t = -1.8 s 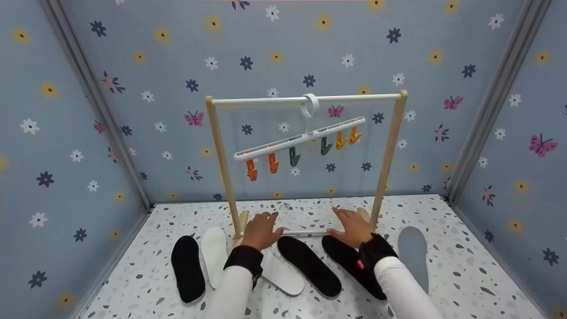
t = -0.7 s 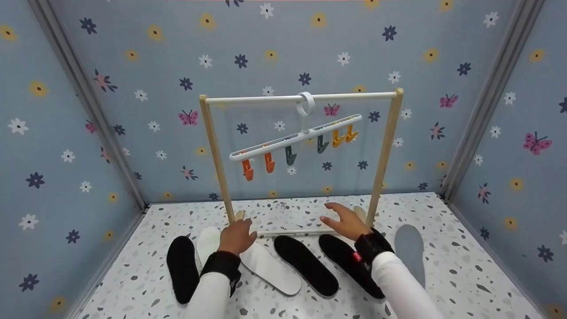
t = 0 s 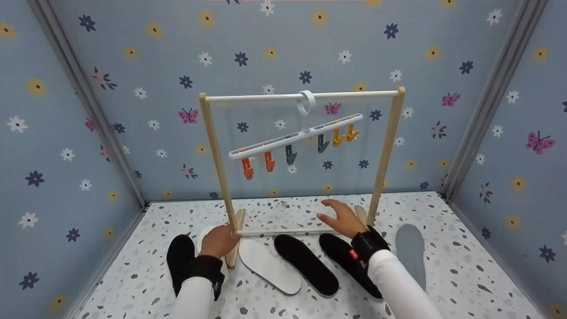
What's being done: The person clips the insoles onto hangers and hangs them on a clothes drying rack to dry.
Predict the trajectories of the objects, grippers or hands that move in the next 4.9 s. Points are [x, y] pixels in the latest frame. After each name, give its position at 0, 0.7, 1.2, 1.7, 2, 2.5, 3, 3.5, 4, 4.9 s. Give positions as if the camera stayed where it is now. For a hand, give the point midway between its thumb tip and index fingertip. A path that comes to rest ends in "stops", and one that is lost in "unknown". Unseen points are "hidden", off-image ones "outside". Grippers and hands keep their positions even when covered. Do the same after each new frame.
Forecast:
black insole: [180, 263] [180, 263] [180, 263] [180, 263] [180, 263] [188, 259] [186, 258] [187, 256] [190, 254] [196, 249]
left hand: [232, 229] [206, 232] [188, 239] [170, 251] [164, 257] [163, 263] [164, 265] [167, 266] [168, 263] [169, 258]
right hand: [314, 205] [310, 205] [308, 205] [307, 202] [307, 200] [307, 201] [305, 197] [304, 186] [298, 175] [290, 154]

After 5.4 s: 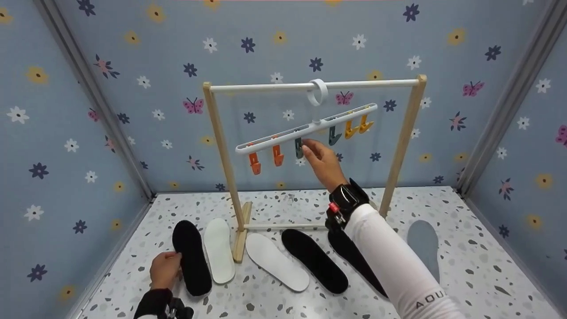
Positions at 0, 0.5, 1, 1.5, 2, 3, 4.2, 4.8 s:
black insole: [192, 258] [191, 255] [198, 247] [212, 240] [228, 238] [264, 234] [284, 224] [286, 221]
left hand: [172, 249] [171, 245] [178, 238] [193, 231] [209, 229] [245, 224] [265, 216] [268, 213]

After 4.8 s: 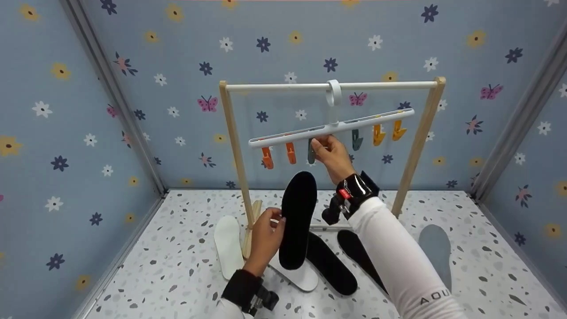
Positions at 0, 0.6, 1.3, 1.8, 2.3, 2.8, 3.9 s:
black insole: [297, 221] [298, 218] [299, 214] [300, 212] [301, 211] [303, 208] [308, 206]
left hand: [279, 212] [280, 209] [281, 206] [282, 204] [283, 202] [285, 200] [290, 199]

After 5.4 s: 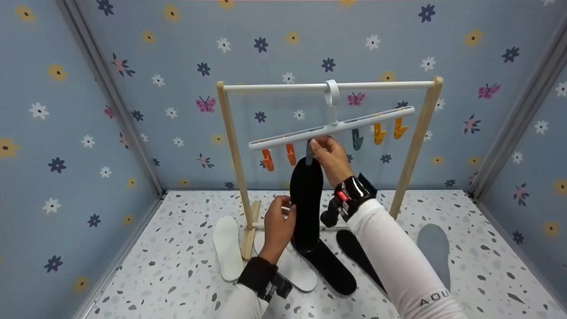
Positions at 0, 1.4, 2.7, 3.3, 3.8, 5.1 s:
black insole: [307, 205] [304, 195] [308, 191] [314, 182] stops
left hand: [288, 198] [270, 213] [250, 220] [237, 222] [227, 230] [210, 243]
right hand: [305, 137] [306, 138] [307, 139] [319, 141] [317, 149] [299, 156]

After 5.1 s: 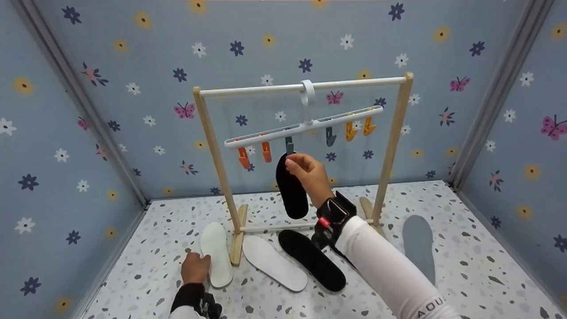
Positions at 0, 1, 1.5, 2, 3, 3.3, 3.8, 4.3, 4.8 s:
off-white insole: [216, 254] [212, 255] [211, 254] [209, 255] [211, 254] [211, 254] [205, 254] [201, 240] [202, 230]
left hand: [197, 251] [199, 255] [198, 257] [199, 257] [198, 257] [198, 256] [192, 255] [186, 244] [189, 236]
right hand: [281, 157] [262, 153] [261, 148] [259, 144] [254, 140] [252, 140] [255, 140] stops

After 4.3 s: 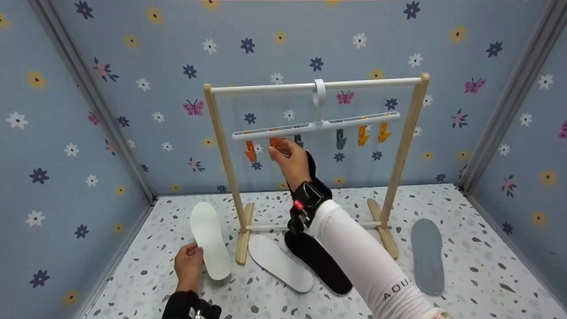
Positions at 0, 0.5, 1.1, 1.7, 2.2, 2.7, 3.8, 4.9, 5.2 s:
off-white insole: [211, 240] [213, 229] [225, 224] [232, 225] [242, 226] [251, 227] [267, 223] [276, 216] [277, 216]
left hand: [193, 241] [196, 234] [209, 230] [215, 231] [224, 232] [232, 230] [247, 226] [257, 221] [258, 222]
right hand: [264, 140] [266, 142] [268, 142] [270, 144] [271, 145] [272, 146] stops

